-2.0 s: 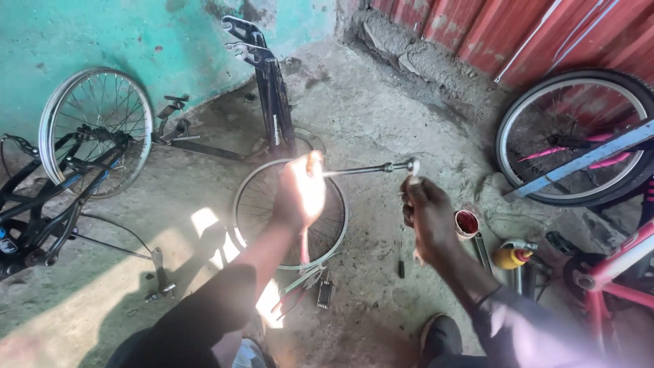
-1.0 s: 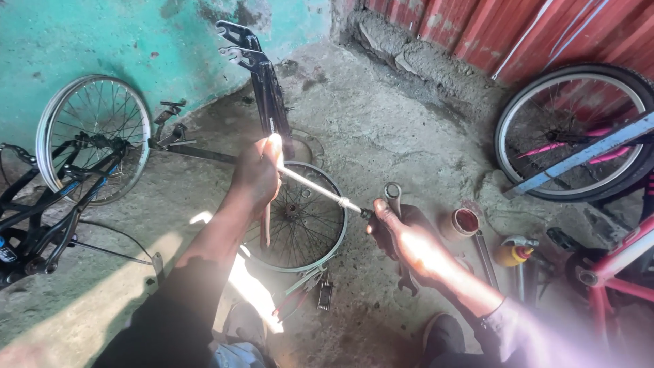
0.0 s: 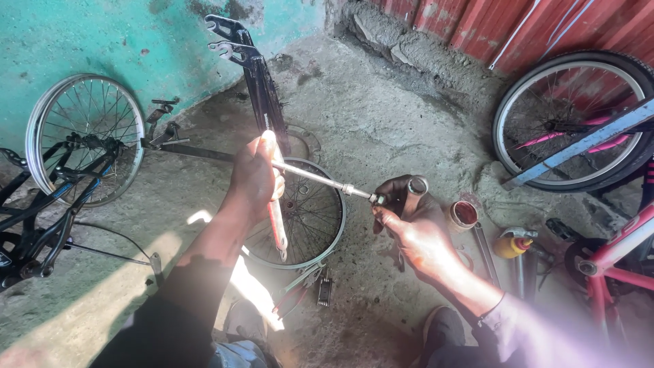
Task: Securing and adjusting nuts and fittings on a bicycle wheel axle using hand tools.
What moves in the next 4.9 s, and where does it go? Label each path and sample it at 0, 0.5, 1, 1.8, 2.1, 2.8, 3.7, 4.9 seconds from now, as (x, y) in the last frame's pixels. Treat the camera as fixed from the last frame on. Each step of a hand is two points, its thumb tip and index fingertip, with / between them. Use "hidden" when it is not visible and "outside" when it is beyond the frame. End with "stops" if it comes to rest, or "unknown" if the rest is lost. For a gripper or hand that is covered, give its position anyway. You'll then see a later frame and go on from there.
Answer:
steel wheel axle with nuts: (322, 180) (317, 171) (329, 181) (331, 184) (329, 199) (281, 186) (338, 206) (339, 236)
silver combination wrench: (408, 220) (404, 225) (413, 216) (424, 221) (391, 237) (354, 309) (367, 283) (367, 283)
flat cone spanner: (276, 208) (278, 209) (285, 210) (287, 209) (284, 225) (245, 214) (287, 245) (287, 243)
left hand: (266, 132)/(283, 149) (259, 136)/(270, 154) (264, 134)/(277, 162) (260, 134)/(280, 168) (279, 158)/(287, 181) (242, 158)/(248, 173) (270, 148)/(282, 185) (228, 203)/(254, 223)
right hand: (373, 207)/(379, 197) (374, 207)/(377, 197) (376, 206)/(383, 193) (386, 208)/(389, 196) (380, 222)/(372, 212) (343, 295)/(340, 293) (351, 245)/(345, 238) (432, 253)/(432, 247)

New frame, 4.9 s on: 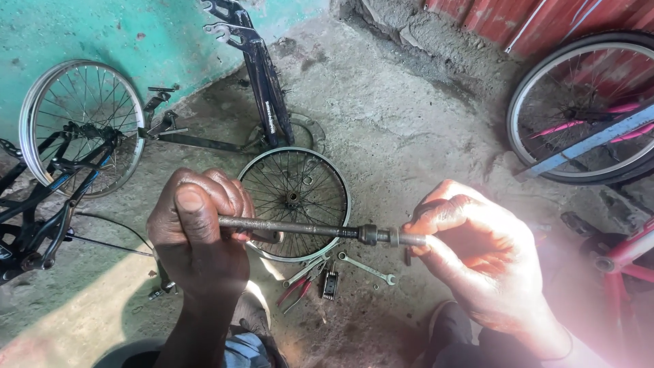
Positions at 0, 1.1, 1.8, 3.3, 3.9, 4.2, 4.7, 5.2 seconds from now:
steel wheel axle with nuts: (312, 229) (350, 202) (389, 168) (355, 218) (355, 232) (355, 231) (366, 234) (363, 227)
flat cone spanner: (255, 235) (285, 263) (289, 218) (325, 234) (330, 240) stops
left hand: (191, 194)/(223, 215) (271, 177)/(297, 200) (323, 213)/(317, 185) (348, 227)/(357, 238) (348, 233)/(350, 243) (348, 235)/(353, 239) (360, 233)/(345, 251) (359, 234)/(364, 234)
right hand: (413, 247)/(412, 240) (430, 196)/(420, 212) (453, 188)/(446, 193) (390, 220)/(383, 202) (374, 240)/(367, 223) (371, 239)/(365, 226) (380, 214)/(385, 260) (373, 243)/(373, 227)

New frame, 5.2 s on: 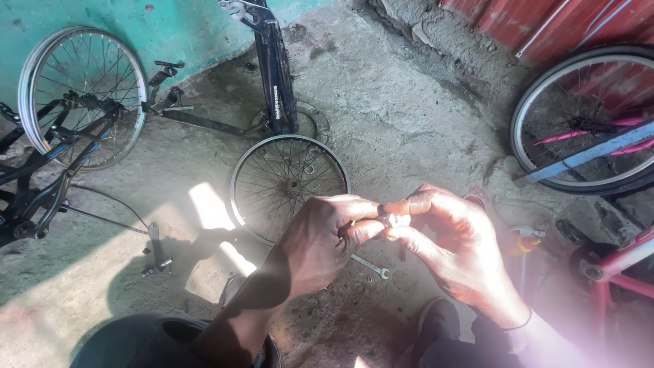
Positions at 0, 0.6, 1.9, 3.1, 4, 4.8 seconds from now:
steel wheel axle with nuts: (380, 219) (384, 216) (379, 222) (330, 181) (336, 184) (239, 196)
flat cone spanner: (344, 230) hidden hidden (317, 237) (321, 239) (203, 191)
left hand: (376, 226)/(380, 225) (374, 230)/(379, 229) (378, 225)/(355, 245) (315, 169)/(329, 171) (323, 177)/(336, 173) (238, 187)/(239, 194)
right hand: (390, 235)/(392, 219) (396, 231)/(396, 215) (398, 234)/(392, 219) (395, 219)/(390, 233) (400, 221)/(400, 212) (312, 277)/(315, 280)

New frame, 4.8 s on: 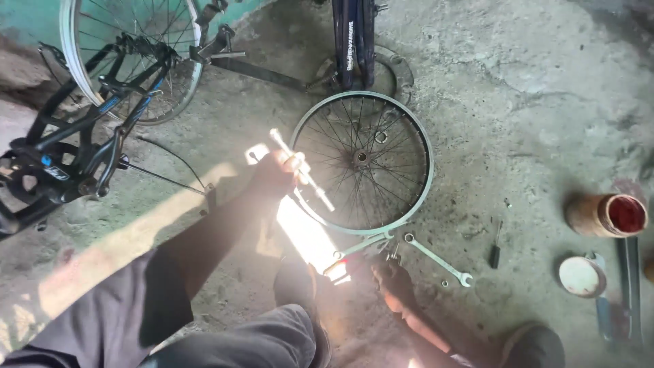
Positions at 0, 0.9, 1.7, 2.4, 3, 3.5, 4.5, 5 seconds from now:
steel wheel axle with nuts: (302, 171) (339, 198) (307, 226) (306, 223) (343, 220) (339, 229) (355, 233) (346, 226)
flat cone spanner: (264, 162) (334, 231) (308, 259) (310, 258) (346, 268) (348, 266) (350, 263) (343, 266)
small spoked wheel without tire: (361, 162) (408, 143) (443, 145) stops
left hand: (302, 161)/(303, 168) (338, 180)/(347, 186) (300, 205)/(309, 214) (302, 212)/(309, 213) (340, 220)/(352, 225) (337, 223)/(345, 230) (359, 221)/(362, 231) (350, 227)/(357, 228)
right hand: (377, 269)/(379, 272) (461, 194)/(453, 210) (360, 256)/(369, 251) (376, 271)/(378, 269) (452, 276)/(459, 285) (469, 249)/(467, 250) (563, 276)/(573, 290) (480, 203)/(469, 217)

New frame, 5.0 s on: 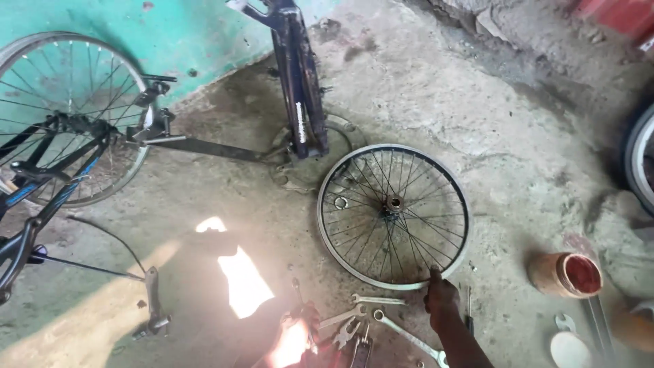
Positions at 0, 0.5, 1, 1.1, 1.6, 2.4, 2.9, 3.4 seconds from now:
steel wheel axle with nuts: (302, 312) (302, 319) (280, 315) (278, 315) (291, 291) outside outside (441, 309)
flat cone spanner: (304, 362) (296, 367) outside outside outside outside outside outside
small spoked wheel without tire: (393, 216) (427, 243) (422, 237) (421, 235) (416, 241) stops
left hand: (307, 313)/(315, 313) (308, 314)/(313, 321) (285, 304)/(292, 309) (280, 307)/(287, 310) (293, 277)/(302, 295) outside outside (271, 361)/(272, 345)
right hand: (439, 271)/(430, 287) (487, 291)/(469, 307) (478, 287)/(462, 302) (476, 288)/(461, 304) (396, 319)/(386, 322) outside outside outside

